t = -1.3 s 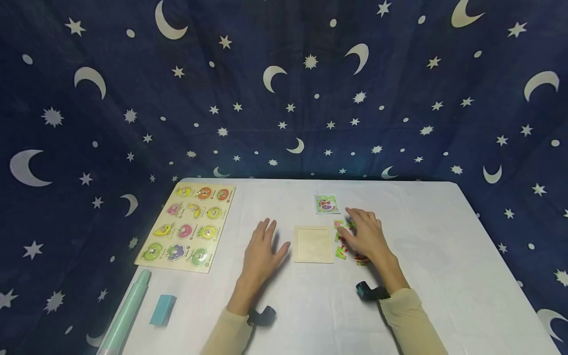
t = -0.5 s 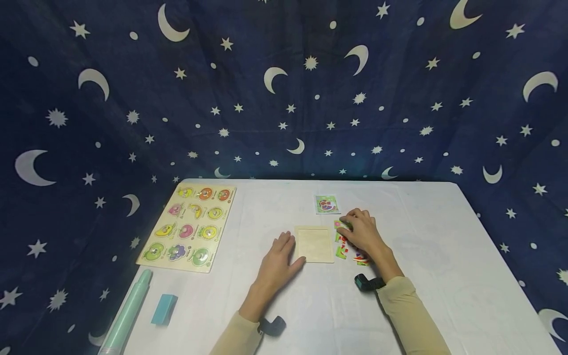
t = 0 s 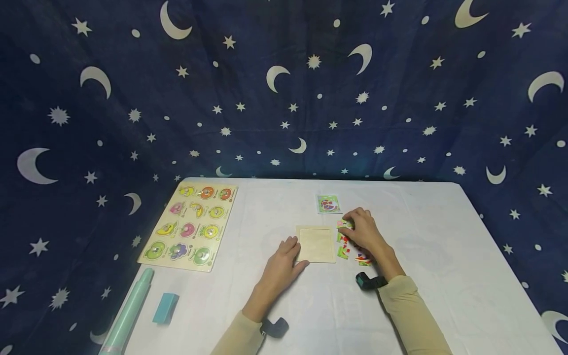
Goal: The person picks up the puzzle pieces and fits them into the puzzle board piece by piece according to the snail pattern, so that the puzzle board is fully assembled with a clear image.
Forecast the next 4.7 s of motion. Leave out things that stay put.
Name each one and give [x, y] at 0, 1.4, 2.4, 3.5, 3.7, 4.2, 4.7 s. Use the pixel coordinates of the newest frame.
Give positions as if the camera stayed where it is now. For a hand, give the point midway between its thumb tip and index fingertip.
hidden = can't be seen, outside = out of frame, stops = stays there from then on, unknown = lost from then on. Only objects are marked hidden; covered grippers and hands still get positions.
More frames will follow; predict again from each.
green corner puzzle piece with pink spot: [343, 224] [315, 230] [303, 234] stops
right hand: [345, 225] [318, 227] [308, 235] [308, 235] [309, 234] [311, 233] [323, 230]

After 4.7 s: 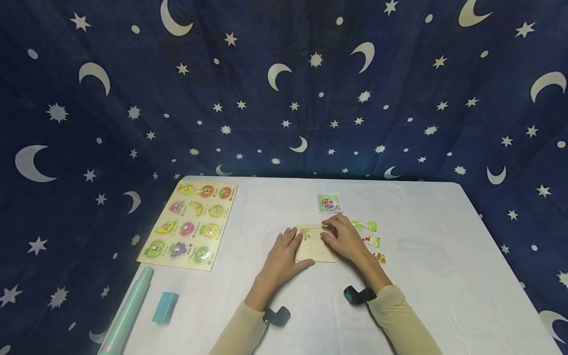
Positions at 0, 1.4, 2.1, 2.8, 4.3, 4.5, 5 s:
green edge puzzle piece with red tab: [358, 225] [356, 225] [357, 224] [354, 222] [318, 230] [315, 232] [314, 233]
right hand: [324, 230] [361, 225] [363, 225] [362, 221] [326, 228] [324, 230] [321, 230]

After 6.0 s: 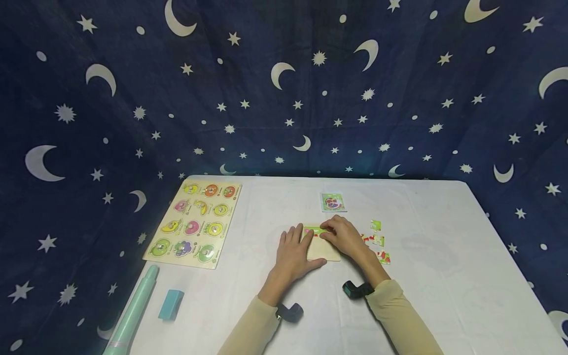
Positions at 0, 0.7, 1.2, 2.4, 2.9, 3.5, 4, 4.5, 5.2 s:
light green corner puzzle piece: [375, 225] [375, 225] [375, 225] [375, 225] [377, 226] [377, 224] [376, 221] [369, 219] [351, 220]
right hand: [323, 232] [324, 231] [334, 226] [367, 222] [376, 225] [378, 224] [379, 220] [373, 217] [356, 218]

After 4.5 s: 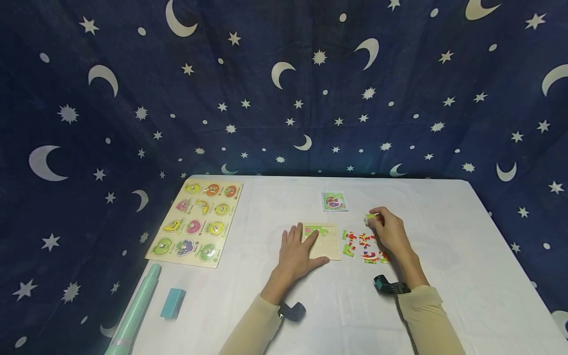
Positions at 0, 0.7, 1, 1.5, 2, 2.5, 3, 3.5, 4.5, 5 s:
light green corner puzzle piece: [370, 218] [352, 219] [343, 221] [332, 228] stops
right hand: [374, 216] [357, 217] [348, 219] [338, 225] [334, 229] [331, 232] [331, 232] [331, 231] [348, 232] [350, 234]

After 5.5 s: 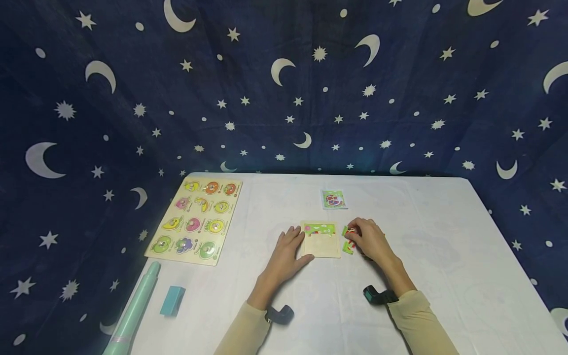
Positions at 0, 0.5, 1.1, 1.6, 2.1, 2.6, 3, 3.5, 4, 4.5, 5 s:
green and red edge puzzle piece: [349, 232] [347, 229] [332, 228] [317, 232] [310, 236] stops
right hand: [351, 233] [350, 226] [336, 226] [323, 231] [314, 235] [314, 238] [313, 238] [313, 238] [322, 234] [335, 234] [349, 236]

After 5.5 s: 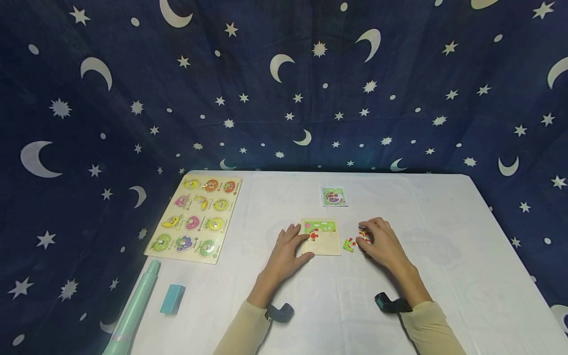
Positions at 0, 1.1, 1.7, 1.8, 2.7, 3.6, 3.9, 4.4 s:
red and white patterned puzzle piece: [364, 235] [365, 232] [362, 231] [360, 231] [335, 229] [320, 236] stops
right hand: [362, 233] [366, 234] [367, 226] [366, 226] [340, 224] [325, 231] [323, 234] [320, 236]

